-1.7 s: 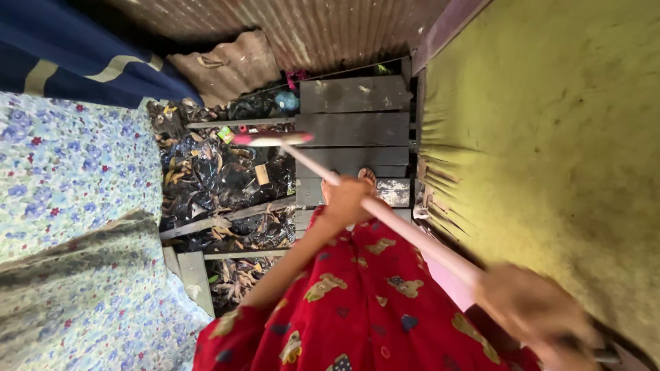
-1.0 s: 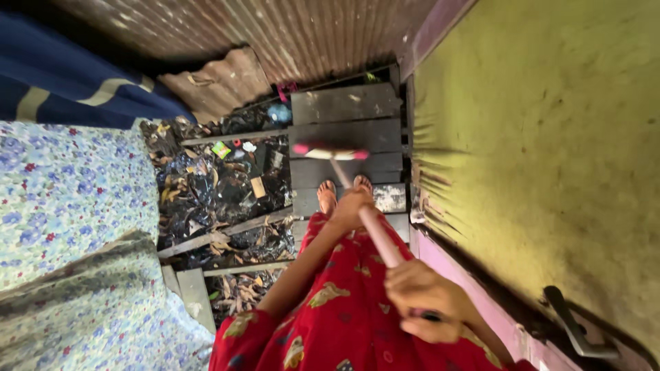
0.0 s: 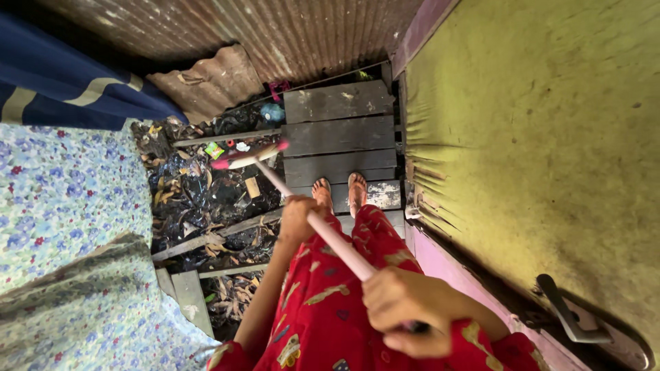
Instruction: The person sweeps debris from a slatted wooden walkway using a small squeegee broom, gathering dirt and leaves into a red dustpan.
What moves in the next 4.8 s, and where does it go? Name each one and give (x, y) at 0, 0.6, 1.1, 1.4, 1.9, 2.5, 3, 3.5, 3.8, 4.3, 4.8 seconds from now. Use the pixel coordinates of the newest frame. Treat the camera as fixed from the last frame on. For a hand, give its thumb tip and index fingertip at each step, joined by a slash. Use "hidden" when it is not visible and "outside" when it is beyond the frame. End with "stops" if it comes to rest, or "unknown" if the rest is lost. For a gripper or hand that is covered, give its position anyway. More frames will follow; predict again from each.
pink long-handled broom: (287, 192) (375, 149) (343, 154) (314, 162) (296, 169) (365, 126) (280, 141) (369, 149) (370, 144) (340, 166) (280, 167)
left hand: (323, 208)/(321, 215) (392, 177)/(384, 176) (361, 181)/(351, 182) (337, 190)/(336, 186) (335, 194)/(336, 192) (386, 151)/(377, 154) (308, 161)/(303, 163) (395, 179)/(387, 183) (385, 173)/(375, 175) (358, 191)/(348, 190) (316, 184)/(310, 186)
right hand: (397, 343)/(411, 328) (392, 276)/(396, 269) (340, 289)/(351, 282) (355, 288)/(364, 279) (425, 295)/(442, 292) (367, 234)/(376, 229) (327, 238)/(338, 231) (418, 313)/(428, 309) (378, 275)/(392, 273) (352, 305)/(370, 297) (399, 285)/(411, 276)

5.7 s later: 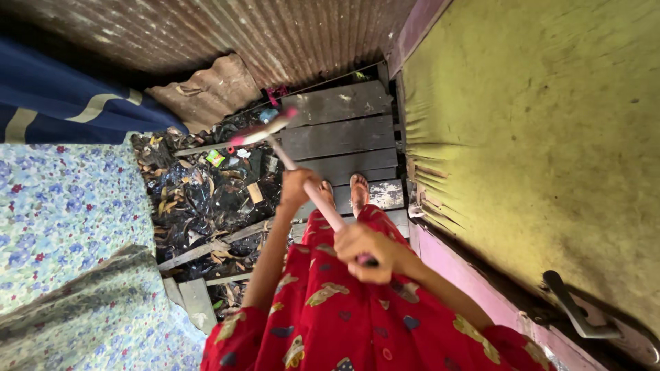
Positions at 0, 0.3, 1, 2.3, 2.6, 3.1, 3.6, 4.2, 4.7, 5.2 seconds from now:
pink long-handled broom: (292, 168) (289, 170) (375, 155) (341, 168) (281, 178) (336, 194) (328, 154) (246, 173) (234, 200) (329, 187)
left hand: (319, 185)/(319, 183) (322, 184)/(319, 182) (391, 178)/(384, 175) (380, 196)/(377, 192) (332, 200)/(333, 193) (387, 224)/(389, 217) (382, 172)/(379, 167) (298, 175)/(296, 169) (279, 169)/(274, 174) (324, 147)/(320, 151)
right hand: (357, 270)/(371, 263) (389, 283)/(404, 275) (396, 278)/(409, 276) (409, 263)/(410, 270) (413, 220)/(406, 215) (537, 317)/(513, 296) (478, 180)/(459, 179) (354, 131)/(351, 146) (213, 53)/(239, 63) (213, 126)/(232, 111)

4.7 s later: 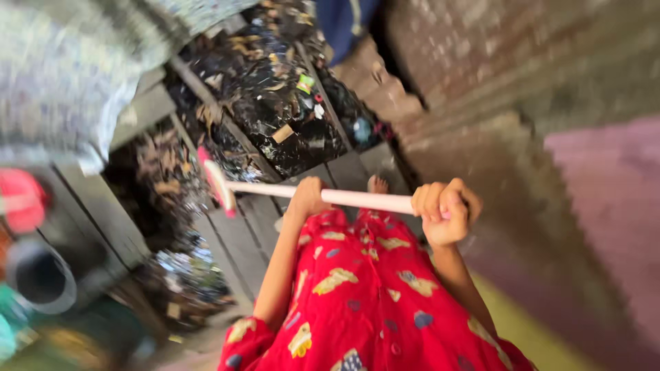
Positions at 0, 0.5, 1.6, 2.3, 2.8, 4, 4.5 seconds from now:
pink long-handled broom: (294, 192) (339, 281) (343, 295) (330, 226) (362, 269) (368, 258) (377, 285)
left hand: (330, 201)/(323, 195) (365, 240)/(360, 236) (345, 255)/(333, 265) (326, 162)/(326, 172) (364, 223)/(357, 225) (362, 203)/(343, 204) (368, 229)/(364, 235)
right hand: (454, 194)/(448, 212) (382, 204)/(399, 212) (365, 273)/(371, 254) (426, 298)/(422, 288) (405, 241)/(422, 231) (484, 332)/(479, 319) (555, 362)/(545, 346)

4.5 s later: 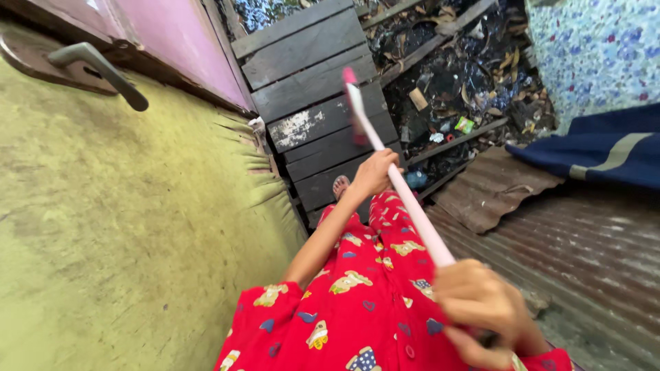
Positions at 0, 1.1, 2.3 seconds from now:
pink long-handled broom: (393, 172) (496, 55) (438, 4)
left hand: (402, 172)/(393, 168) (500, 77)/(479, 77) (441, 53)/(439, 47)
right hand: (453, 334)/(478, 322) (595, 187)/(610, 169) outside

